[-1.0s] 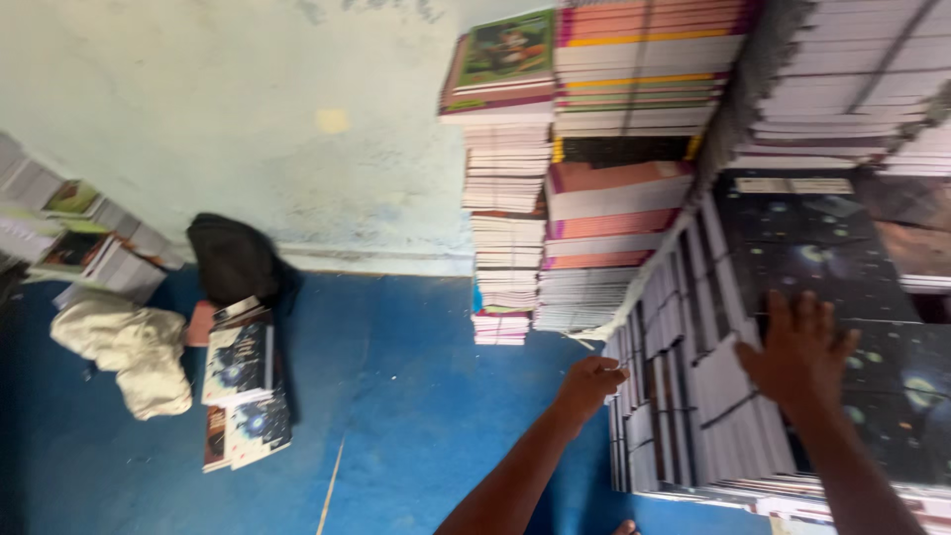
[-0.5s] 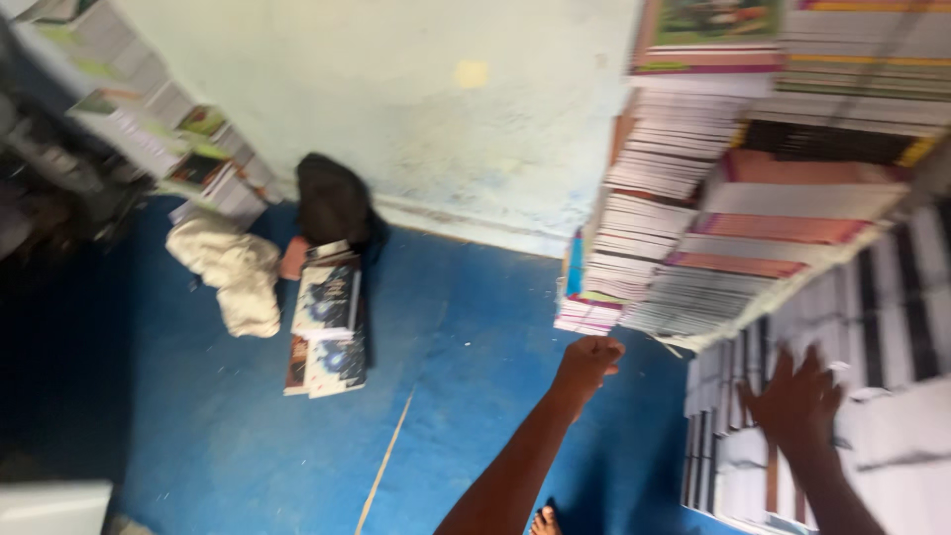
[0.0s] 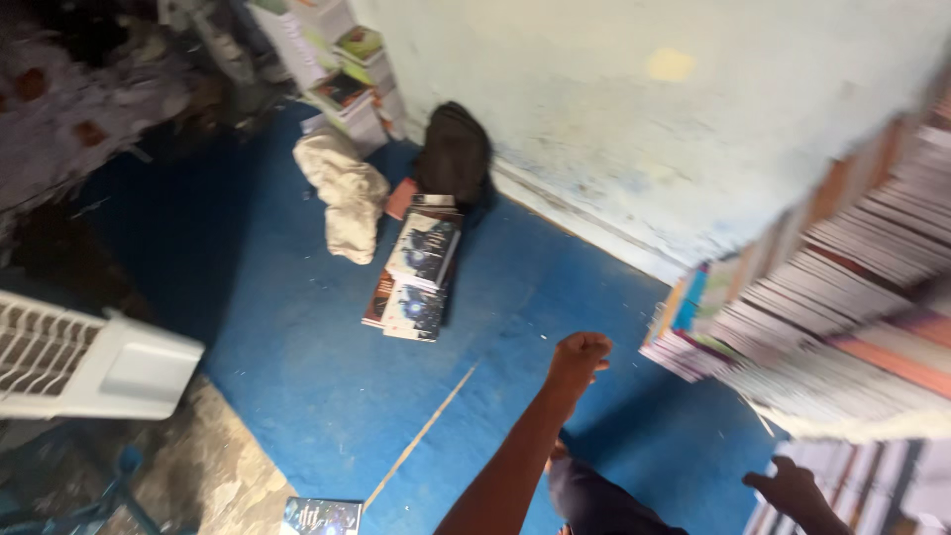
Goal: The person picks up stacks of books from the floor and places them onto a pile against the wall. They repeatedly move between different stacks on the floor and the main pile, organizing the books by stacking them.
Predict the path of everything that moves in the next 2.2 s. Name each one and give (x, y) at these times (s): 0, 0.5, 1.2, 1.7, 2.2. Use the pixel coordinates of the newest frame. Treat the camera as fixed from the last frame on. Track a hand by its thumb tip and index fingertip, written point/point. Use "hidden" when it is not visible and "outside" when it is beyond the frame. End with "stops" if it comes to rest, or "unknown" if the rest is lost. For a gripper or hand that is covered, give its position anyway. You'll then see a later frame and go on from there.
left hand: (606, 345)/(608, 342) (481, 255)/(485, 254) (376, 181)/(383, 184) (348, 147)/(356, 149) (352, 151)/(360, 154)
right hand: (736, 476)/(772, 453) (627, 366)/(648, 344) (467, 249)/(482, 238) (422, 181)/(437, 194) (419, 159)/(420, 184)

